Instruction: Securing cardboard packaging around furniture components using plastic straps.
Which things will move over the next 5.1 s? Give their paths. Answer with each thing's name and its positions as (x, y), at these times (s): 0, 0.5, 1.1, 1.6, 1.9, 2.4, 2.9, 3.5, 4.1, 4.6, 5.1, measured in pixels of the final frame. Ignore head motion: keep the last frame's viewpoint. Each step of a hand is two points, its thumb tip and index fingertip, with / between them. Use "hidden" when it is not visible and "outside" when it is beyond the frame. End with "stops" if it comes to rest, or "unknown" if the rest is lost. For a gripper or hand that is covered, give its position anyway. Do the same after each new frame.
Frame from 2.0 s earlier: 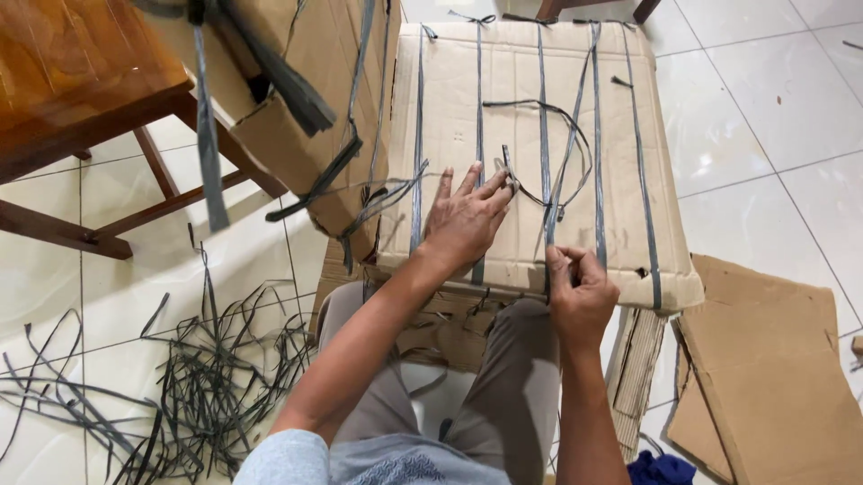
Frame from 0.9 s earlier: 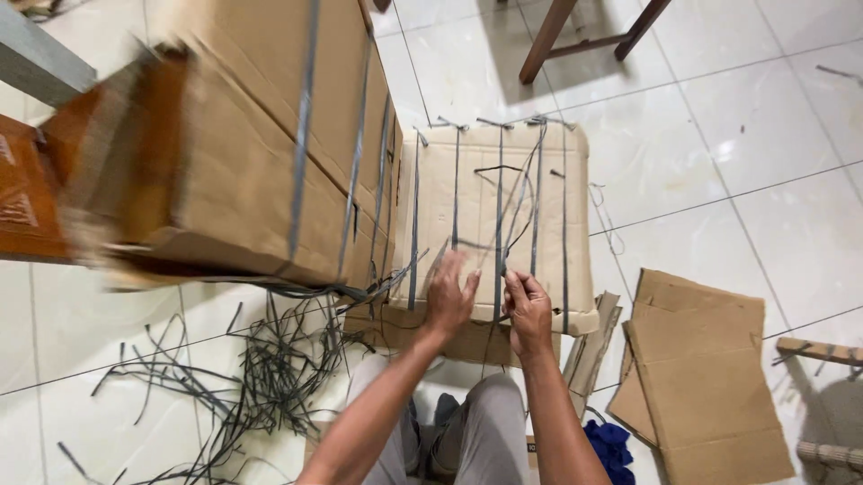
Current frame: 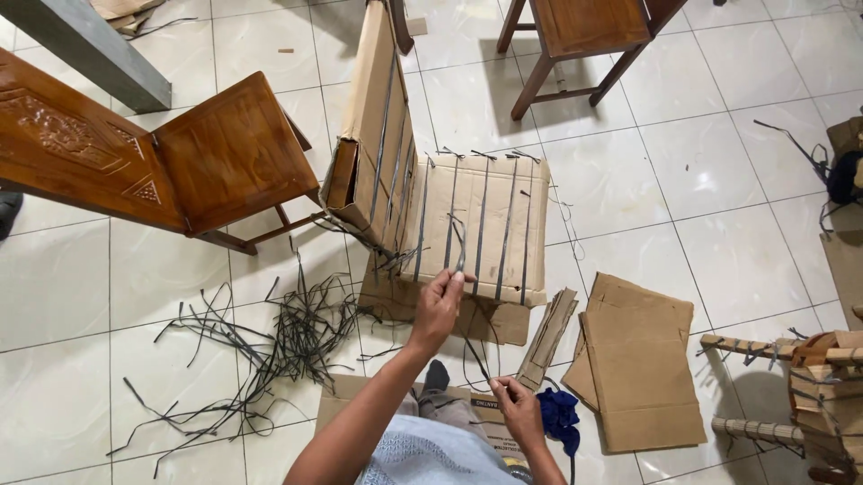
long grey plastic strap: (467, 330) (466, 329) (460, 324) (466, 304) (416, 249) (393, 78) outside (397, 38) (397, 82) (395, 129) (375, 189)
left hand: (460, 277)/(475, 282) (462, 332)/(476, 340) (467, 337)/(478, 327) (406, 295)/(414, 282) (335, 243)/(346, 231) (281, 94)/(305, 96) (312, 17)/(333, 19) (300, 108)/(322, 108) (305, 187)/(325, 180) (314, 228)/(323, 213) (326, 253)/(341, 242)
right hand: (492, 384)/(488, 389) (456, 384)/(470, 351) (469, 358)/(465, 355) (524, 313)/(516, 321) (510, 264)/(501, 274) (457, 134)/(448, 141) (438, 50)/(431, 53) (407, 82)/(403, 84) (399, 157)/(388, 157) (403, 231)/(390, 226) (377, 266)/(370, 255)

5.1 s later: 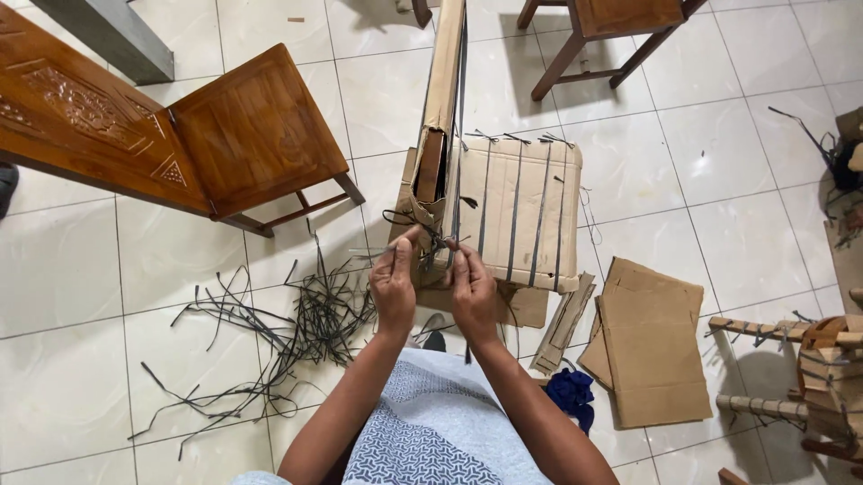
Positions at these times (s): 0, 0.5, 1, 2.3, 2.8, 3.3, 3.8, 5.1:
long grey plastic strap: (458, 168) (452, 189) (438, 227) (429, 246) (421, 244) (425, 236) (422, 236) (419, 231)
left hand: (403, 241)/(417, 227) (423, 294)/(438, 287) (438, 319)/(447, 308) (418, 267)/(427, 258) (421, 256)/(431, 264) (426, 255)/(435, 263) (422, 259)/(432, 262) (397, 228)/(413, 233)
right hand: (459, 255)/(447, 242) (435, 256)/(423, 257) (422, 256)/(416, 274) (430, 275)/(424, 264) (428, 278)/(420, 273) (425, 240)/(431, 237) (421, 238)/(427, 239) (423, 244)/(424, 243)

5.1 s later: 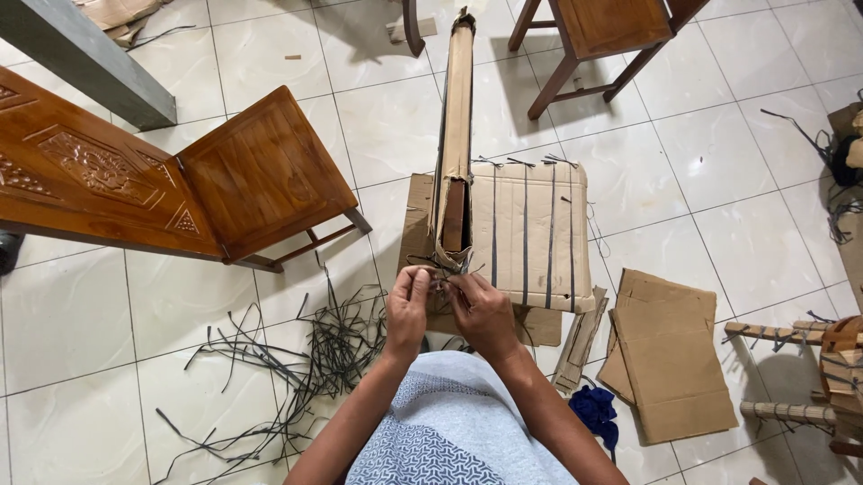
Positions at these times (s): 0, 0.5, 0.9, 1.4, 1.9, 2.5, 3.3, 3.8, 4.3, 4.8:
long grey plastic strap: (442, 273) (449, 273) (447, 269) (449, 275) (448, 285) (448, 277) (450, 278) (451, 279) (453, 288) (447, 278)
left hand: (421, 273)/(436, 276) (439, 274)/(443, 273) (437, 275)/(441, 271) (447, 290)/(456, 284) (439, 303)/(429, 322) (401, 268)/(415, 290) (386, 251)/(404, 272) (380, 240)/(396, 264) (384, 239)/(400, 265) (392, 240)/(410, 271)
right hand: (448, 286)/(448, 285) (449, 283)/(449, 286) (451, 279)/(453, 291) (451, 284)/(453, 293) (455, 287)/(456, 299) (451, 288)/(448, 294) (457, 288)/(455, 283) (470, 284)/(464, 284) (466, 299)/(464, 301) (440, 322)/(449, 332)

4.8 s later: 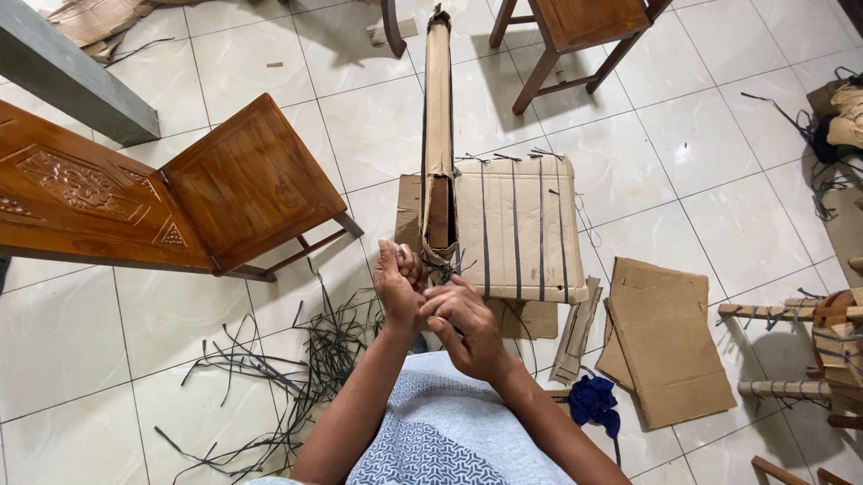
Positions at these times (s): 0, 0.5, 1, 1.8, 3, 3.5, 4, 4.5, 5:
long grey plastic strap: (434, 276) (438, 264) (438, 250) (453, 254) (437, 247) stops
left hand: (378, 242)/(398, 272) (368, 235)/(385, 260) (358, 220)/(375, 247) (397, 260)/(421, 282) (435, 253)/(418, 244) (434, 253)/(417, 238) (432, 254)/(416, 240) (434, 258)/(421, 239) (437, 253)/(424, 238)
right hand: (428, 320)/(438, 330) (484, 252)/(477, 281) (499, 199)/(504, 227) (474, 172)/(489, 201) (449, 248)/(462, 250) (445, 241)/(448, 242) (439, 245)/(441, 250) (440, 238)/(454, 248) (447, 255)/(451, 250)

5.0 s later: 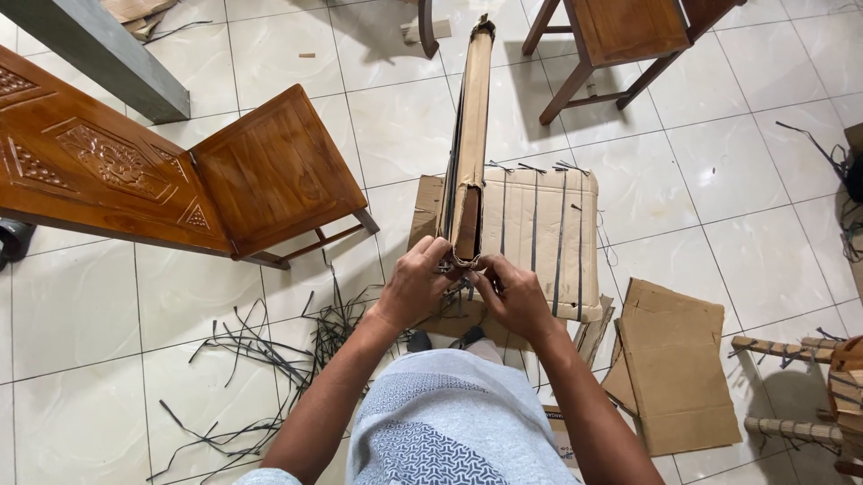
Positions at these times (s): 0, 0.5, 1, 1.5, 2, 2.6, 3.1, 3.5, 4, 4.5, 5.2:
left hand: (462, 270)/(451, 255) (455, 275)/(445, 273) (446, 278)/(440, 278) (451, 275)/(442, 278) (454, 296)/(453, 296) (452, 302)/(449, 303) (452, 281)/(449, 291) (460, 285)/(457, 293) (461, 286)/(458, 293) (441, 275)/(455, 270) (450, 271)/(455, 274)
right hand: (473, 274)/(476, 269) (474, 276)/(475, 271) (474, 279)/(474, 279) (473, 280)/(470, 282) (458, 281)/(460, 278) (450, 286)/(450, 278) (458, 287)/(452, 277) (457, 285)/(457, 275) (456, 283)/(453, 273) (460, 279)/(454, 275) (463, 285)/(458, 280)

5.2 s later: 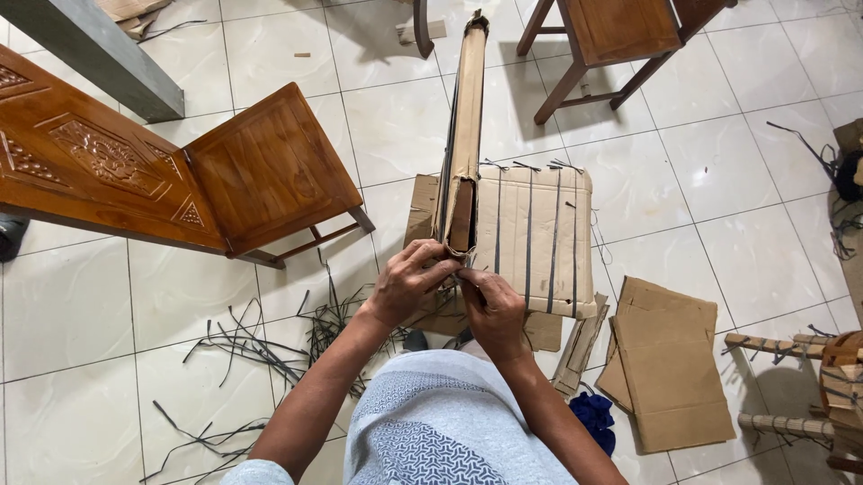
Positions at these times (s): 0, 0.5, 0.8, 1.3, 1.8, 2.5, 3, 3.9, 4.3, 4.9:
left hand: (449, 265)/(454, 267) (457, 270)/(456, 269) (456, 267)/(454, 268) (461, 267)/(454, 268) (460, 269)/(456, 268) (459, 268)/(456, 265) (453, 270)/(451, 266) (444, 272)/(446, 269) (434, 251)/(436, 250) (444, 251)/(440, 250)
right hand: (462, 278)/(457, 273) (471, 274)/(475, 273) (470, 272)/(467, 273) (470, 271)/(468, 270) (469, 272)/(466, 270) (464, 273)/(463, 270) (457, 278)/(454, 281) stops

